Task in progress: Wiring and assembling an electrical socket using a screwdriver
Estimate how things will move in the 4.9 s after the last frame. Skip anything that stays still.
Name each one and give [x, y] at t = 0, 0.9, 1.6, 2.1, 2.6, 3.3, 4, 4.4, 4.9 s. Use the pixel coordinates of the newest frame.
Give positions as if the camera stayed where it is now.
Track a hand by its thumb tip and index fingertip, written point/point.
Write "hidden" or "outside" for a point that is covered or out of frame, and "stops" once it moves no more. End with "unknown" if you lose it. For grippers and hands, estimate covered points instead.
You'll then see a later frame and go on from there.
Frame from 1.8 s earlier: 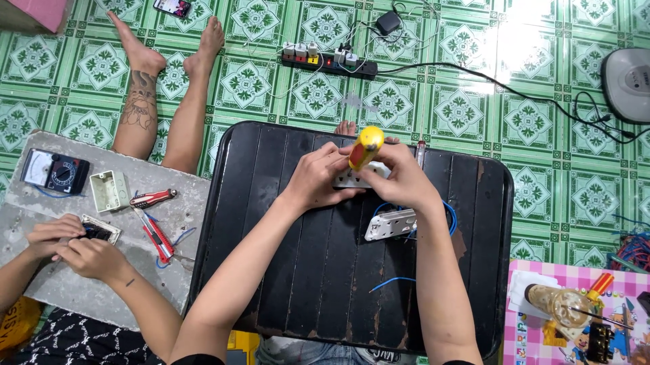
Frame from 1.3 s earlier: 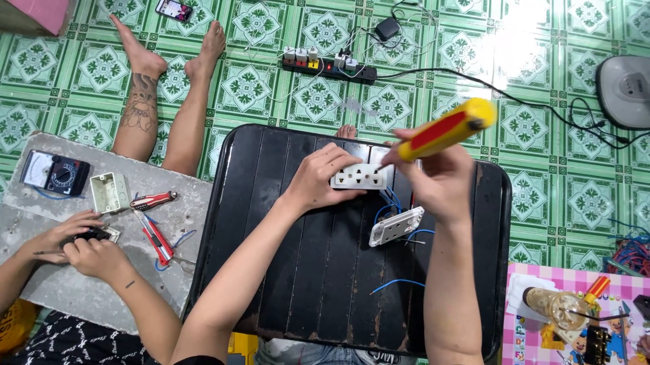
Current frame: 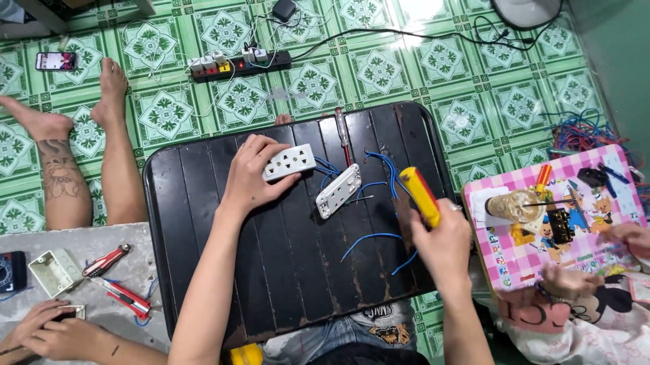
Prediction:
yellow and red screwdriver: [425, 203] [423, 137] [433, 96] [456, 98] [465, 102] [467, 97] stops
white three-outlet socket cover: [288, 162] [283, 165] [278, 161] [374, 146] [393, 153] [387, 148] stops
black socket base with brass terminals: hidden hidden hidden [261, 180] [261, 180] [269, 175] [277, 171] [276, 167] [269, 161]
left hand: [298, 172]/[289, 148] [294, 174]/[284, 150] [290, 172]/[280, 144] [370, 162]/[374, 130] [377, 161]/[390, 139] [353, 151]/[368, 115] [278, 191]/[270, 159] [276, 184]/[271, 152] [266, 176]/[260, 144]
right hand: [415, 215]/[428, 216] [407, 152]/[414, 156] [431, 98]/[418, 110] [455, 100]/[438, 109] [466, 100]/[448, 107] [462, 97]/[446, 107] [467, 92]/[451, 102] stops

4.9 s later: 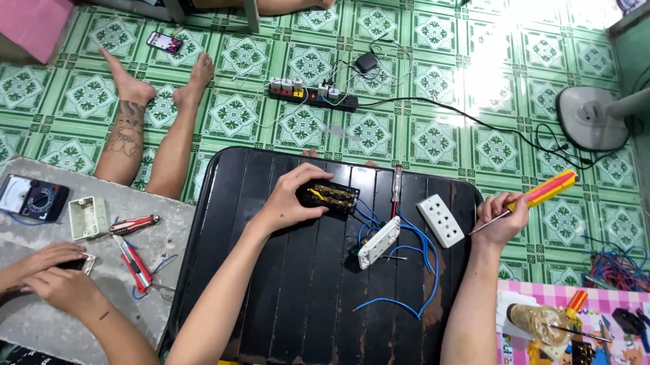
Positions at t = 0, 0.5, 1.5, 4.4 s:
black socket base with brass terminals: [329, 196] [330, 200] [343, 189] [343, 189]
long blue wire: [437, 267] [437, 267] [444, 278] hidden
left hand: [325, 210]/[332, 180] [327, 213]/[334, 187] [429, 231]/[434, 237] [235, 357]/[221, 321]

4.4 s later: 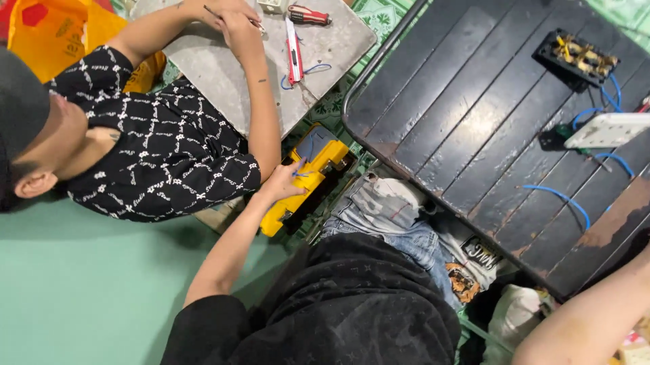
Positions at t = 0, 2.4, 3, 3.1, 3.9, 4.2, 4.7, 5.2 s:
yellow and red screwdriver: hidden [644, 229] outside outside outside outside outside outside
black socket base with brass terminals: [579, 58] [579, 58] [579, 58] [606, 95] [587, 86] [593, 81] [593, 82] [598, 76]
left hand: [305, 194]/[307, 160] [348, 183]/[332, 201] [579, 128]/[624, 121] [607, 112]/[645, 102] [594, 112]/[616, 83] [601, 102]/[618, 80] [594, 105]/[611, 74] [598, 93]/[616, 69]

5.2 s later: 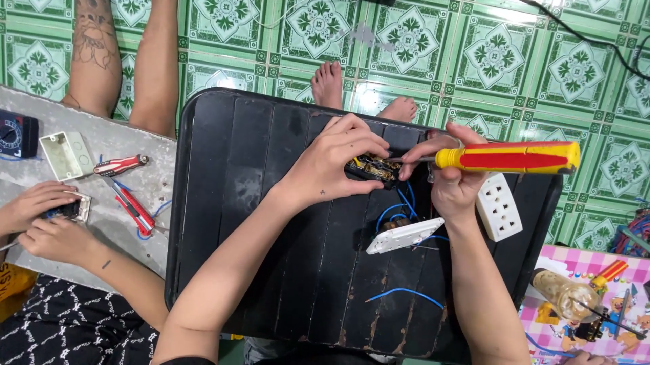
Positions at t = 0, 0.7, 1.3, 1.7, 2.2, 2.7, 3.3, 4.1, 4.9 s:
yellow and red screwdriver: [493, 158] [461, 122] [456, 145] [449, 167] [637, 299] [444, 348] [457, 272] [541, 225] [478, 158]
short blue wire: [406, 290] [406, 290] [406, 290] [406, 290] [406, 290] [416, 305] [428, 245] [458, 241] [471, 236]
left hand: [384, 182]/[385, 157] [388, 188]/[382, 163] [384, 189]/[383, 161] [386, 195]/[380, 167] [386, 194]/[391, 168] [388, 195]/[391, 175] [386, 197]/[386, 175] stops
right hand: [456, 175]/[450, 126] [407, 154]/[428, 125] [407, 159]/[430, 143] [399, 171]/[413, 155] [532, 273]/[559, 278] [433, 314]/[450, 342] [457, 251]/[461, 276] [514, 231]/[502, 211] [425, 162]/[466, 129]

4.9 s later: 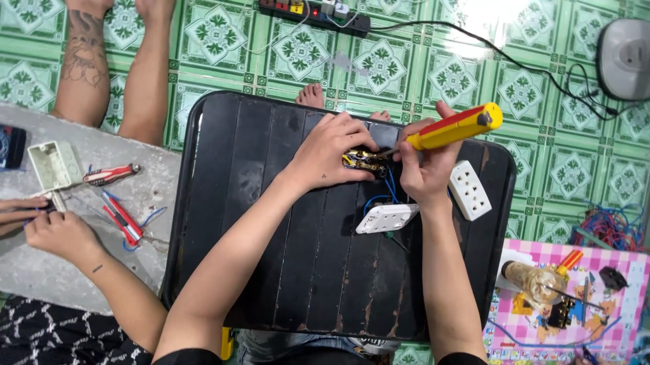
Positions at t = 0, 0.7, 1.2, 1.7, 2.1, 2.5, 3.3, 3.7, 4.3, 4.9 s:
yellow and red screwdriver: [447, 131] [434, 126] [427, 122] [427, 126] [429, 126] [425, 125] [423, 128] [436, 129] [415, 132] [415, 139]
right hand: [405, 138]/[436, 108] [391, 136]/[417, 114] [390, 142]/[398, 124] [387, 143]/[396, 122] [389, 142]/[397, 121] [389, 143]/[401, 124] [387, 146]/[398, 125] [383, 144]/[393, 125] [376, 148]/[382, 141] [374, 154]/[385, 139]

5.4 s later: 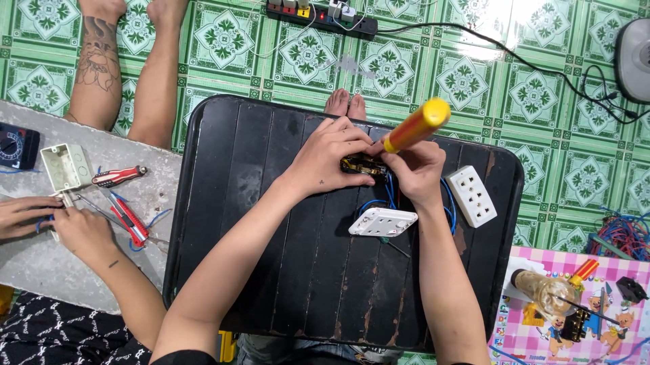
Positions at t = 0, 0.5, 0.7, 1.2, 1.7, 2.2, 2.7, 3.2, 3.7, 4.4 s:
yellow and red screwdriver: [411, 130] [421, 127] [419, 129] [416, 132] [419, 128] [431, 132] [417, 128] [437, 110] [422, 112] [424, 115]
right hand: [376, 155]/[378, 144] [379, 156]/[382, 144] [377, 156]/[385, 147] [376, 157]/[387, 137] [377, 151]/[383, 143] [378, 154]/[387, 145] [375, 155]/[383, 145] [382, 152]/[390, 134] stops

